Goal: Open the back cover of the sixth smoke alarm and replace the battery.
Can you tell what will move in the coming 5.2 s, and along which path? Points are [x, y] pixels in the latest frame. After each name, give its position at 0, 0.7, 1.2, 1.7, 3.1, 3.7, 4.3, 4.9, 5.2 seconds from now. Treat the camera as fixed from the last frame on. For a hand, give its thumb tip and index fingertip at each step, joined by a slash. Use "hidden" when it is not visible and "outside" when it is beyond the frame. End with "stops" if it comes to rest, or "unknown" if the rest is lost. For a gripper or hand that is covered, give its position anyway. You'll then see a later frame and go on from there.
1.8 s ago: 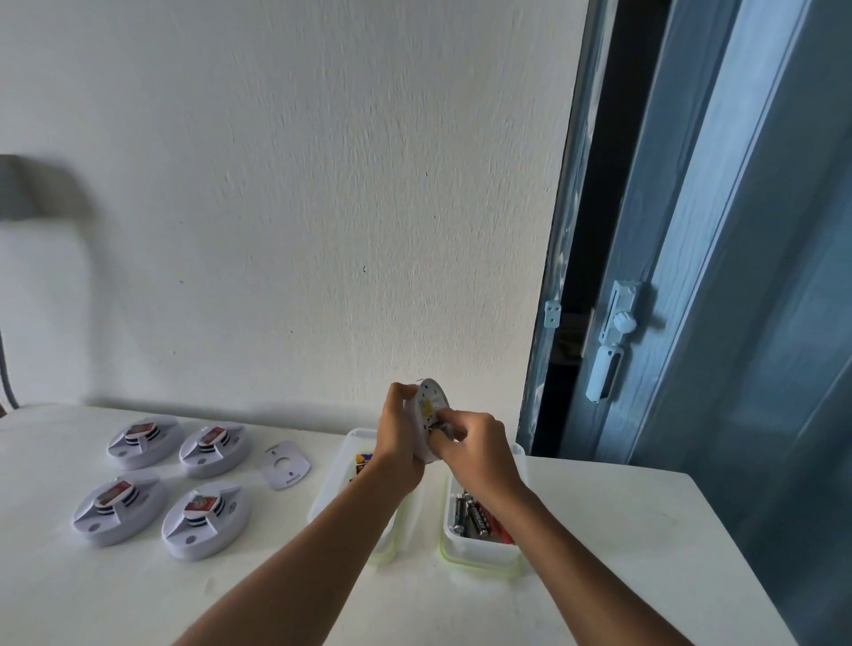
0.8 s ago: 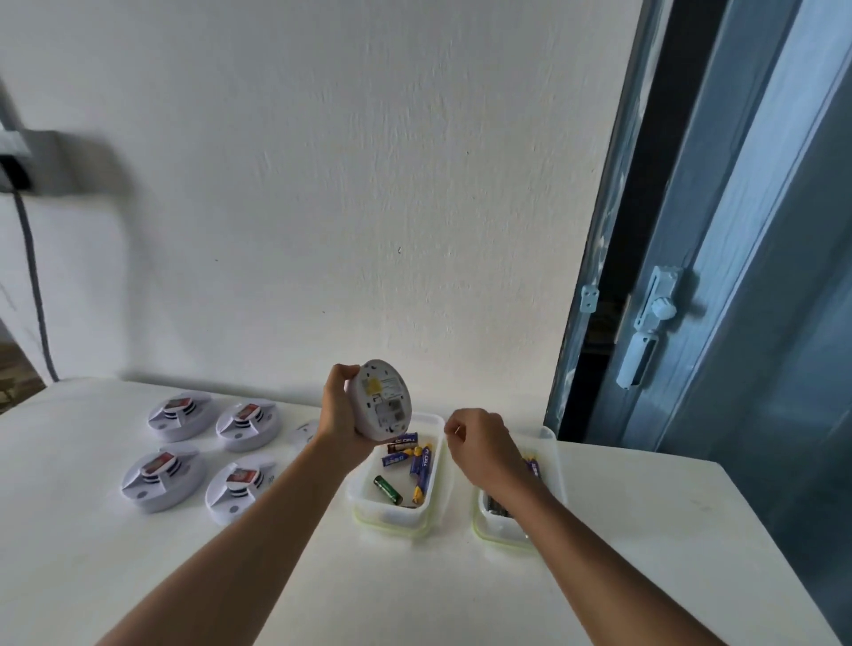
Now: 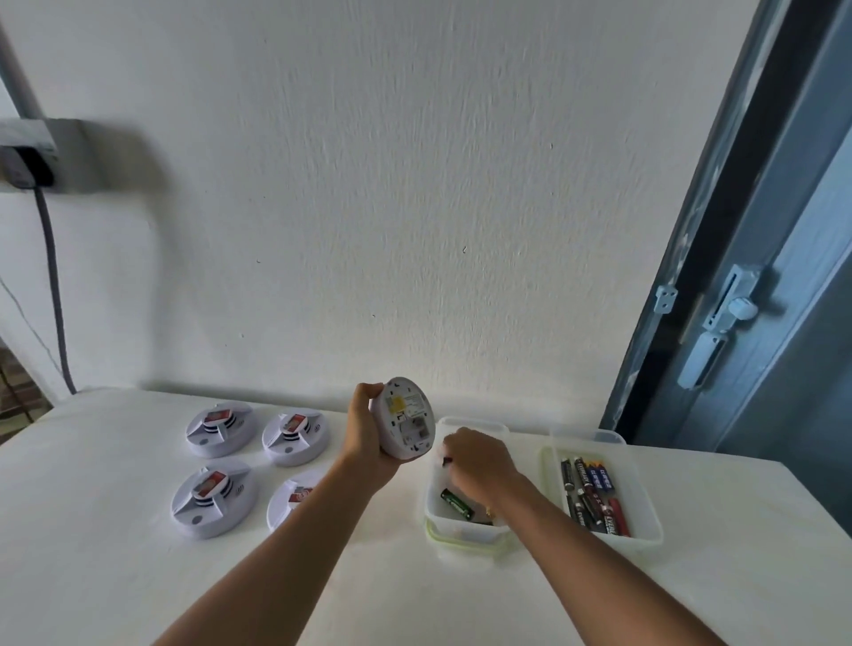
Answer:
round white smoke alarm: [402, 418] [411, 410] [414, 389] [400, 411] [398, 414] [417, 404] [409, 386] [405, 375] [406, 374]
blue and yellow AA battery: hidden [436, 425] [428, 407] [415, 428] hidden [424, 429] [414, 415] [408, 405] [410, 404]
blue and yellow AA battery: hidden hidden hidden hidden [410, 422] [422, 414] [411, 399] [408, 387] [408, 387]
left hand: [386, 392]/[412, 393] [390, 384]/[425, 384] [386, 365]/[426, 364] [377, 384]/[406, 381] [383, 386]/[410, 394] [388, 370]/[439, 369] [377, 349]/[435, 340] [373, 335]/[436, 324] [373, 333]/[437, 322]
right hand: [454, 455]/[451, 451] [436, 412]/[443, 415] [441, 404]/[432, 400] [478, 448]/[462, 436] [404, 431]/[405, 418] [438, 390]/[438, 362] [426, 391]/[426, 354] [423, 400]/[422, 338] [422, 394]/[421, 336]

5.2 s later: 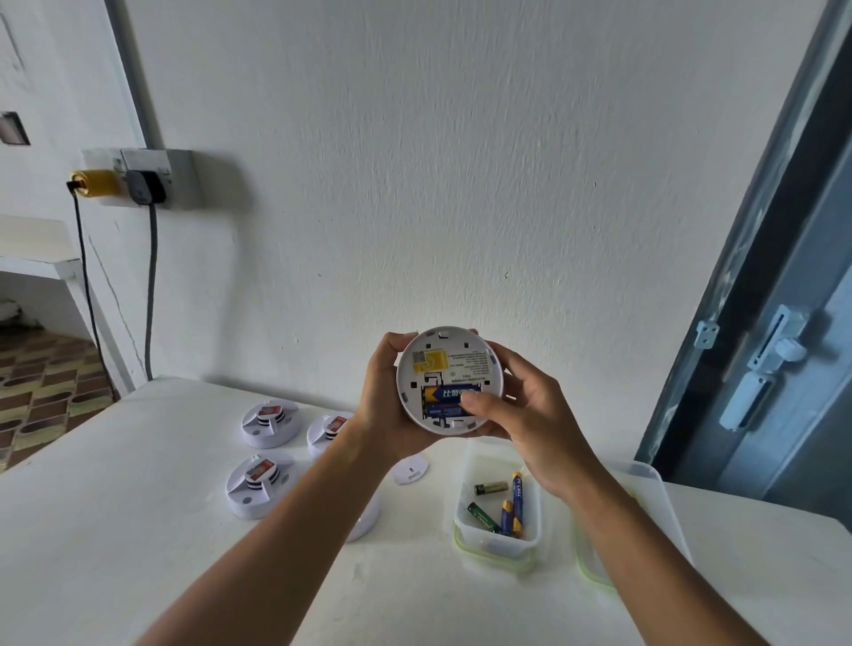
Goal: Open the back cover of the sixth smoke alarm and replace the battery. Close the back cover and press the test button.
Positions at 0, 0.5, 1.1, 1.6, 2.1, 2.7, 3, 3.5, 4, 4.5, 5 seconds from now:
round white smoke alarm: [449, 381] [448, 379] [450, 389] [465, 404] [379, 411] [318, 410] [307, 408] [294, 400] [280, 398] [267, 394] [253, 400]
flat white alarm back cover: [409, 468] [409, 468] [409, 468] [409, 468] [409, 468] [336, 432] [246, 378] [181, 371] [149, 373] [118, 370] [106, 379]
blue and yellow AA battery: [450, 409] [448, 408] [452, 417] [468, 435] [390, 434] [327, 426] [317, 423] hidden hidden hidden hidden
blue and yellow AA battery: [450, 393] [449, 391] [451, 400] [467, 417] [387, 420] [327, 415] [316, 414] hidden hidden hidden hidden
left hand: [422, 343]/[479, 337] [419, 342]/[475, 337] [421, 350]/[478, 344] [435, 363]/[492, 357] [356, 378]/[399, 379] [308, 378]/[334, 389] [299, 375]/[328, 387] [286, 365]/[315, 379] [267, 382]/[296, 379] [254, 364]/[277, 367] [227, 355]/[272, 364]
right hand: [463, 400]/[465, 348] [461, 402]/[463, 347] [463, 414]/[463, 355] [486, 414]/[479, 370] [454, 396]/[438, 389] [386, 465]/[395, 458] [318, 399]/[349, 380] [283, 403]/[307, 388] [266, 386]/[287, 381] [273, 407]/[278, 413] [263, 422]/[281, 413]

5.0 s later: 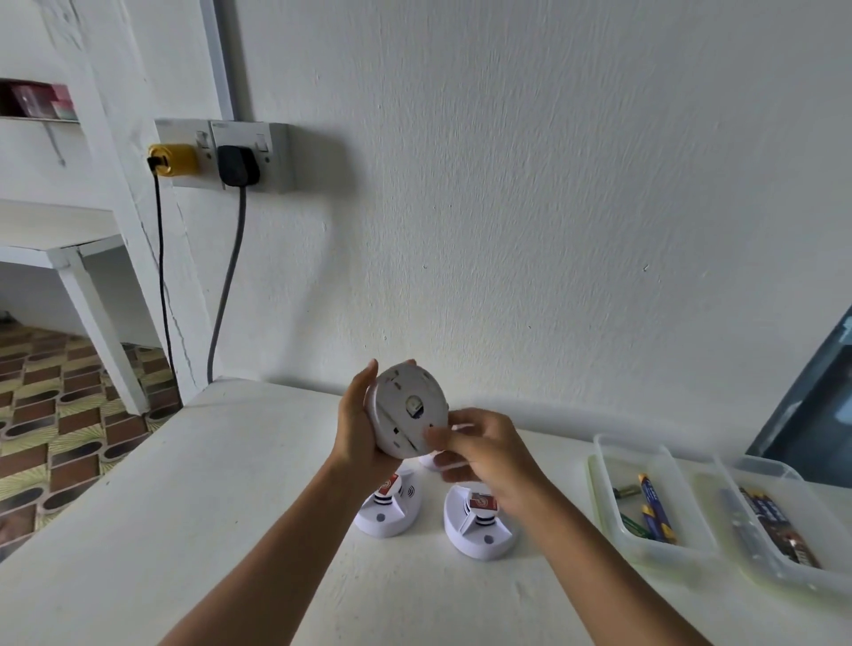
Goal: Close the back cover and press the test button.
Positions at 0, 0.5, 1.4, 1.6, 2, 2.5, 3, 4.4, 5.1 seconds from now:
round white smoke alarm: [405, 410] [419, 407] [456, 454] [433, 499] [415, 548] [420, 556] stops
left hand: [378, 361]/[416, 368] [400, 363]/[435, 384] [396, 398]/[412, 389] [389, 499]/[409, 475] [383, 548]/[399, 523] [385, 564]/[398, 530] stops
right hand: [423, 435]/[430, 423] [416, 406]/[427, 397] [478, 466]/[455, 411] [441, 544]/[431, 457] [417, 604]/[420, 501] [420, 610]/[419, 513] [421, 609]/[423, 514] [474, 521]/[420, 509] [471, 522]/[420, 511]

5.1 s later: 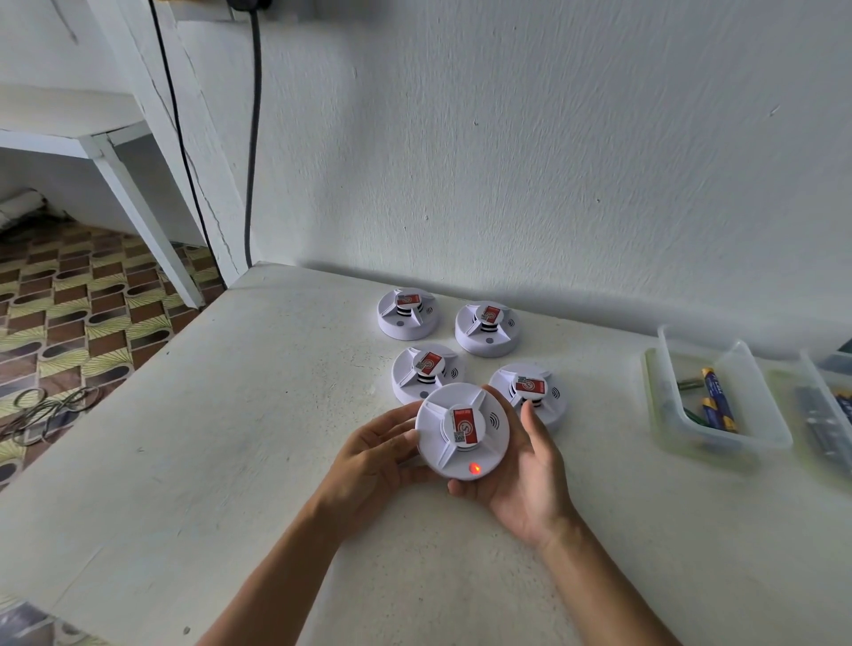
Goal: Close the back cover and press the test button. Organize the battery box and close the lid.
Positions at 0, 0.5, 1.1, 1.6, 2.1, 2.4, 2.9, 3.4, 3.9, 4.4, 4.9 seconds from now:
round white smoke alarm: [462, 432] [463, 430] [462, 430] [462, 432] [463, 430] [460, 430] [513, 336] [549, 306] [545, 347] [529, 341] [529, 341]
left hand: [429, 431]/[440, 406] [430, 431]/[442, 407] [427, 428]/[440, 406] [429, 428]/[441, 406] [427, 427]/[439, 405] [424, 439]/[438, 414] [486, 343]/[506, 333] [531, 298]/[542, 295] [501, 348]/[499, 321] [706, 338]/[708, 304] [818, 410]/[796, 388]
right hand: [516, 400]/[462, 388] [511, 398]/[454, 394] [506, 402]/[451, 393] [502, 404]/[449, 397] [500, 403]/[449, 395] [501, 408]/[450, 397] [489, 365]/[522, 306] [542, 328]/[553, 268] [536, 365]/[551, 312] [767, 325]/[762, 304] outside

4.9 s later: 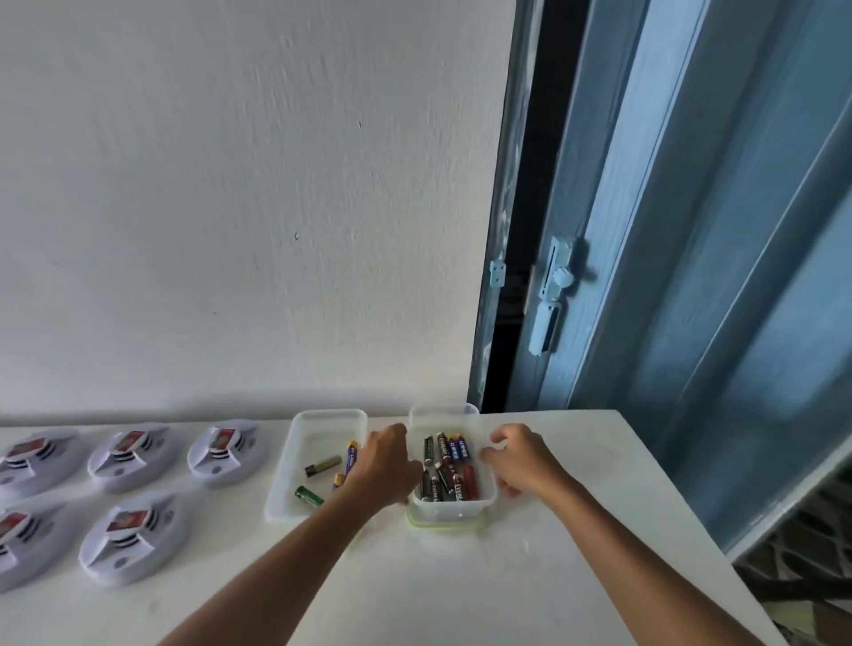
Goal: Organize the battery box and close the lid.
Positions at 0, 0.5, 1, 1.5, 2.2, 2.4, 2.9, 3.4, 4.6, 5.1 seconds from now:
clear plastic box full of batteries: [450, 465] [450, 462] [474, 432] [534, 417] [493, 442] [460, 457] [447, 467] [447, 467] [446, 472] [449, 461]
clear lid with green rim: [446, 485] [446, 485] [446, 485] [431, 470] [393, 367] [401, 345] [422, 373] [443, 440] [443, 452] [446, 443]
left hand: [406, 463]/[403, 445] [405, 467]/[403, 448] [434, 434]/[430, 422] [491, 472]/[466, 461] [388, 323]/[389, 327] [372, 316]/[374, 319] [370, 368]/[376, 370] [397, 443]/[386, 432] [444, 516]/[449, 469] [456, 496]/[406, 459]
right hand: [485, 453]/[493, 447] [478, 455]/[483, 458] [503, 430]/[499, 428] [560, 420]/[560, 424] [517, 442]/[522, 449] [484, 456]/[498, 461] [477, 380]/[465, 395] [478, 437]/[491, 427] [450, 444]/[433, 430] [472, 482]/[471, 418]

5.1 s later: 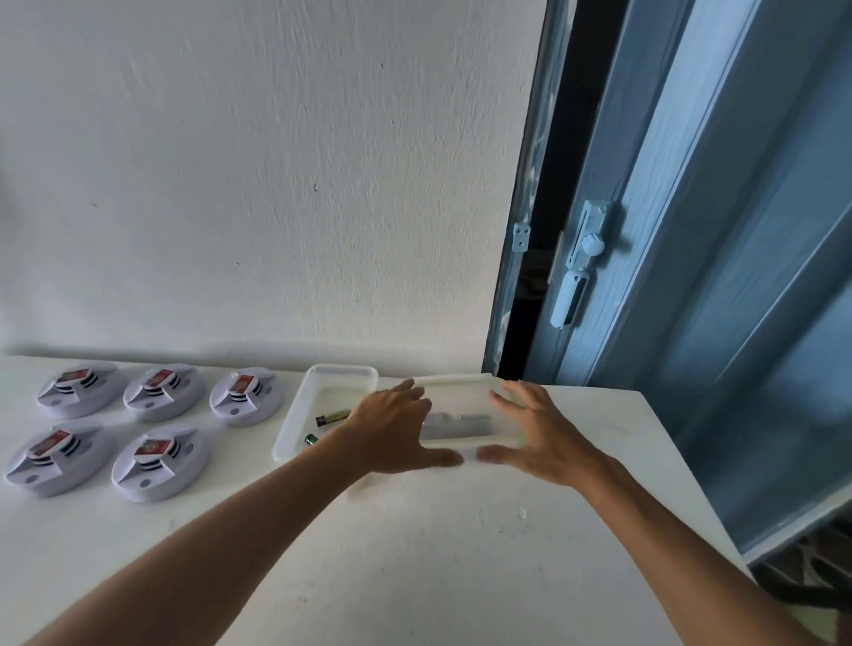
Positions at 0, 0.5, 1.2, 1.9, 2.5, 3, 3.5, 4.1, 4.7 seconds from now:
clear plastic box full of batteries: [459, 426] [463, 433] [471, 427] [461, 446] [480, 446] [468, 441] [464, 434] [453, 441] [454, 433]
clear lid with green rim: [459, 409] [464, 416] [471, 413] [461, 430] [481, 434] [468, 425] [464, 420] [453, 426] [454, 418]
left hand: [461, 460]/[419, 420] [445, 458]/[430, 402] [476, 480]/[474, 407] [453, 490]/[469, 418] [421, 445]/[465, 435] [447, 483]/[444, 416] [421, 435]/[447, 392] [443, 484]/[450, 416] [441, 477]/[449, 414]
right hand: [477, 449]/[489, 388] [482, 458]/[499, 406] [489, 448]/[486, 442] [453, 496]/[461, 428] [467, 404]/[463, 379] [482, 490]/[480, 387] [445, 459]/[486, 394] [449, 445]/[470, 390] [452, 440]/[475, 386]

